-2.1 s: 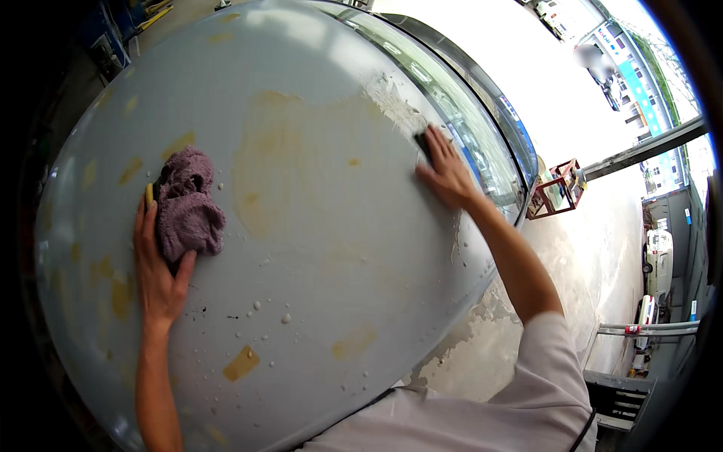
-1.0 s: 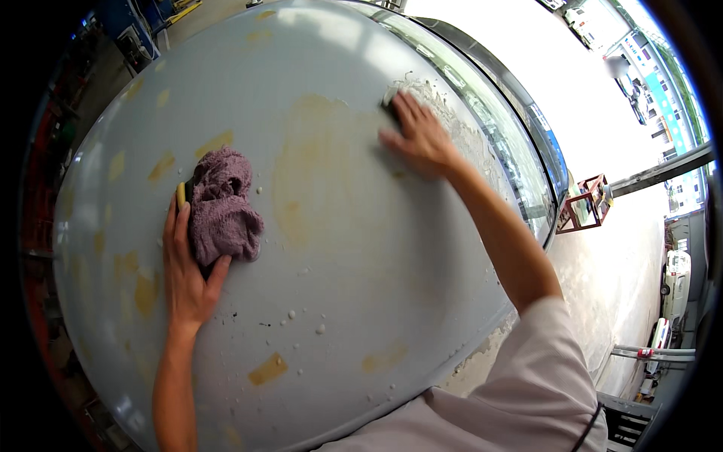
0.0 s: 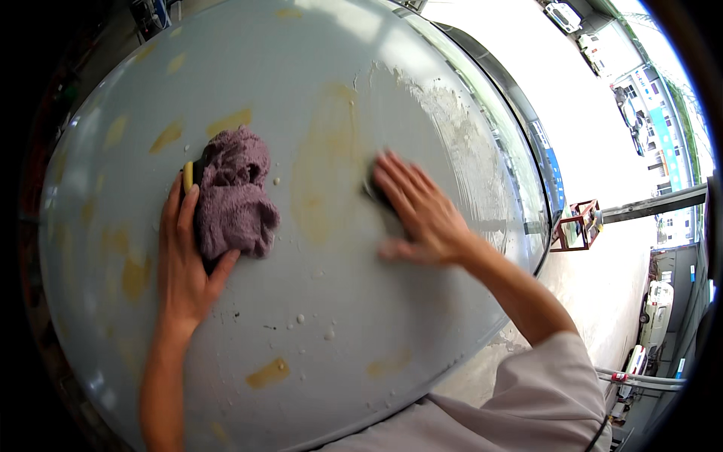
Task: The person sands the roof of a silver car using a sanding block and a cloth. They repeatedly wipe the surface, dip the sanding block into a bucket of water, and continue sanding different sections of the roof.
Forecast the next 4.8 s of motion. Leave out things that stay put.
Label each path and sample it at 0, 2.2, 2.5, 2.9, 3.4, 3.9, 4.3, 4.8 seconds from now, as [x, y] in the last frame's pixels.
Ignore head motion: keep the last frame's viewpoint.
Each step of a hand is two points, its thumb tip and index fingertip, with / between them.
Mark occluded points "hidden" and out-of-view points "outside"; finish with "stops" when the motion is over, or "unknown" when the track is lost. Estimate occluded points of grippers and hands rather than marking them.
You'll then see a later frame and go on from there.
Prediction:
black sanding block with sandpaper: [378, 189] [474, 125] [485, 108] [529, 117] [560, 202] [579, 247] [585, 266] [572, 324]
black rear car door with beige lining: hidden [329, 440] [329, 440] [329, 440] [329, 440] [363, 442] [378, 440] [383, 377]
right hand: [375, 221]/[380, 147] [478, 129]/[480, 123] [480, 123]/[481, 117] [555, 116]/[543, 100] [576, 206]/[563, 197] [573, 246]/[563, 241] [593, 267]/[586, 264] [577, 323]/[573, 319]

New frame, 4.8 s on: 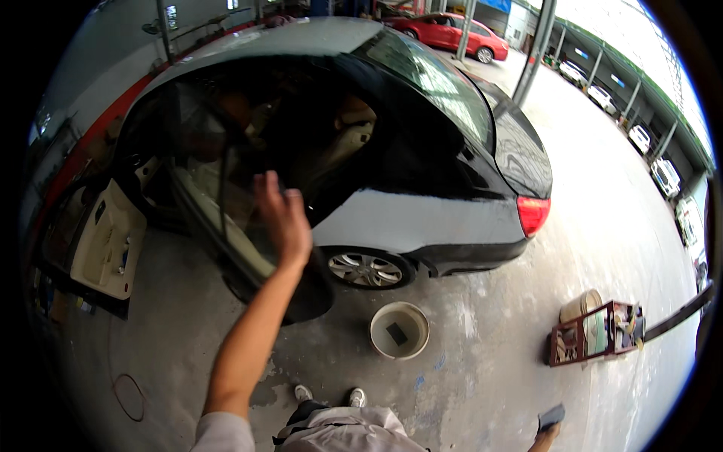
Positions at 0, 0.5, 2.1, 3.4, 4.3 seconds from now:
black sanding block with sandpaper: [551, 418] hidden [266, 309] hidden [130, 252]
black rear car door with beige lining: [241, 215] [242, 167] stops
black front car door with beige lining: [96, 246] [96, 246] [96, 246] [138, 202] [158, 164]
left hand: [294, 191]/[271, 173] [303, 306]/[295, 292] unknown
right hand: [562, 415]/[556, 410] [528, 373]/[522, 372] [268, 301]/[270, 307] [233, 306]/[238, 308] [128, 249]/[131, 249]

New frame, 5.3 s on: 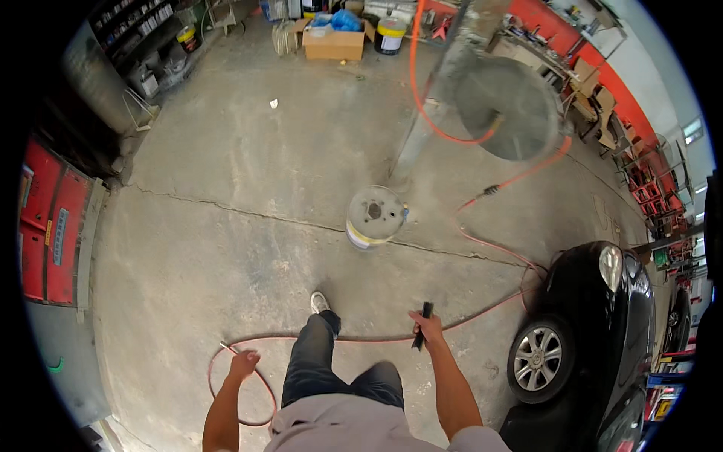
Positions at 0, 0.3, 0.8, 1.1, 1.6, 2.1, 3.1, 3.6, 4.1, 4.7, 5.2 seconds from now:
black sanding block with sandpaper: [423, 325] [382, 242] hidden hidden hidden [149, 205] [299, 144] [301, 173] [311, 124] [357, 70] [372, 7]
dark metal drum with yellow band and dirty lid: [374, 217] [364, 216] [360, 232] [310, 214] [233, 236] [159, 261] [296, 134] [302, 151] [324, 104] [369, 62] [391, 48]
left hand: [255, 357]/[252, 352] [219, 401]/[223, 403] [355, 449]/outside [374, 428]/[382, 430] [394, 434]/[400, 428] [386, 438]/[388, 430] [114, 257]/[116, 259] [205, 46]/[207, 47] [256, 31]/[252, 35] [359, 6]/[359, 8] [374, 35]/[370, 37]
right hand: [411, 311]/[413, 316] [373, 229]/[372, 233] [372, 200]/[376, 212] [307, 189]/[313, 200] [192, 210]/[202, 223] [134, 199]/[137, 203] [306, 128]/[300, 131] [319, 168]/[314, 165] [332, 128]/[325, 119] [374, 76]/[370, 67] [393, 19]/[381, 15]

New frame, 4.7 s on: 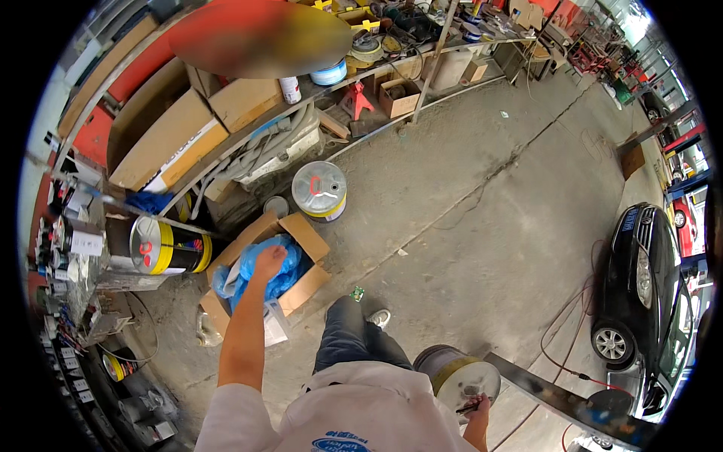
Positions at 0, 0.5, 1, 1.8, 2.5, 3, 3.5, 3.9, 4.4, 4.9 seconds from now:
black sanding block with sandpaper: [469, 407] [502, 438] [479, 428] [357, 413] hidden hidden outside outside outside outside
dark metal drum with yellow band and dirty lid: [458, 381] [483, 385] [447, 378] [361, 415] outside outside outside outside outside outside
metal drum with yellow band and red handle: [320, 192] [320, 192] [315, 201] [451, 273] [498, 401] [547, 409] [575, 405] [582, 407] [588, 415] [592, 421]
left hand: [286, 251]/[284, 247] [310, 212]/[302, 211] [312, 200]/[310, 200] [466, 287]/[463, 290] [501, 393]/[498, 395] [553, 399]/[551, 401] [579, 400]/[577, 403] [592, 397]/[590, 400] [596, 405]/[594, 409] [597, 413]/[596, 416]
right hand: [483, 395]/[479, 400] [520, 419]/[505, 424] [491, 415]/[482, 420] [367, 424]/[365, 418] outside outside outside outside outside outside

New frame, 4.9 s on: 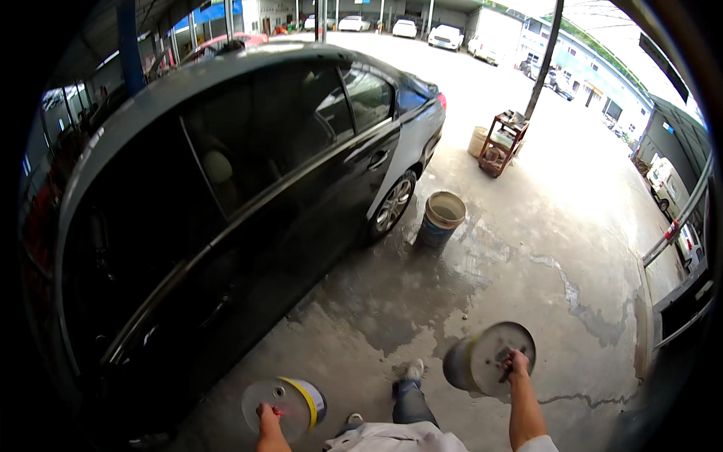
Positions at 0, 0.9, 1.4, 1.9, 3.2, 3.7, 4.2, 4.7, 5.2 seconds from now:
black sanding block with sandpaper: [507, 366] [404, 274] [389, 283] [381, 280] [390, 265] [435, 227] [476, 191] [445, 163] [398, 146]
dark metal drum with yellow band and dirty lid: [490, 359] [396, 276] [385, 284] [379, 282] [374, 276] stops
metal drum with yellow band and red handle: [284, 409] [340, 318] [346, 307] [344, 312] [338, 300] stops
left hand: [261, 401]/[269, 405] [334, 327]/[335, 327] [345, 313]/[344, 313] [343, 322]/[340, 321] [342, 311]/[339, 313] [375, 223]/[371, 224] [344, 111]/[341, 113] [342, 179]/[338, 181] [293, 164]/[289, 167]
right hand: [512, 349]/[511, 354] [397, 268]/[399, 271] [383, 278]/[386, 282] [376, 278]/[377, 281] [388, 267]/[389, 270] [476, 222]/[479, 226] [469, 183]/[471, 186] [438, 157]/[439, 160] [392, 137]/[390, 149]

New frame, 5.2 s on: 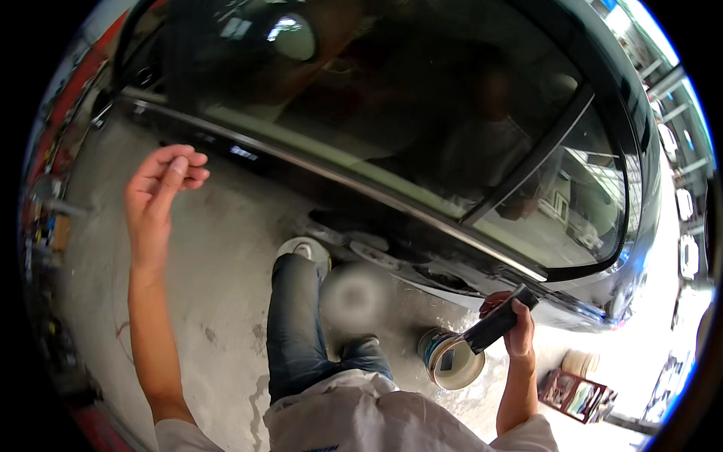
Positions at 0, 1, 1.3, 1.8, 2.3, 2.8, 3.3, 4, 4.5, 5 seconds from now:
black sanding block with sandpaper: [498, 320] [416, 343] [391, 328] [370, 325] [395, 321] [403, 331] [403, 330] [453, 375] [662, 197] [584, 62]
open blue and white water bucket: [452, 359] [452, 359] [452, 359] [452, 359] [425, 342] [418, 345] stops
left hand: [180, 156]/[192, 148] [413, 341]/[411, 338] [389, 328]/[388, 325] [369, 326]/[369, 322] [395, 321]/[392, 319] [399, 330]/[401, 324] [363, 317]/[365, 305] [399, 298]/[412, 289] outside outside
right hand: [516, 301]/[492, 301] [429, 349]/[424, 342] [431, 343]/[436, 349] [430, 344]/[428, 346] [397, 322]/[395, 326] [408, 329]/[409, 324] [407, 326]/[407, 325] [464, 372]/[462, 371] [671, 197]/[658, 186] [574, 61]/[590, 64]

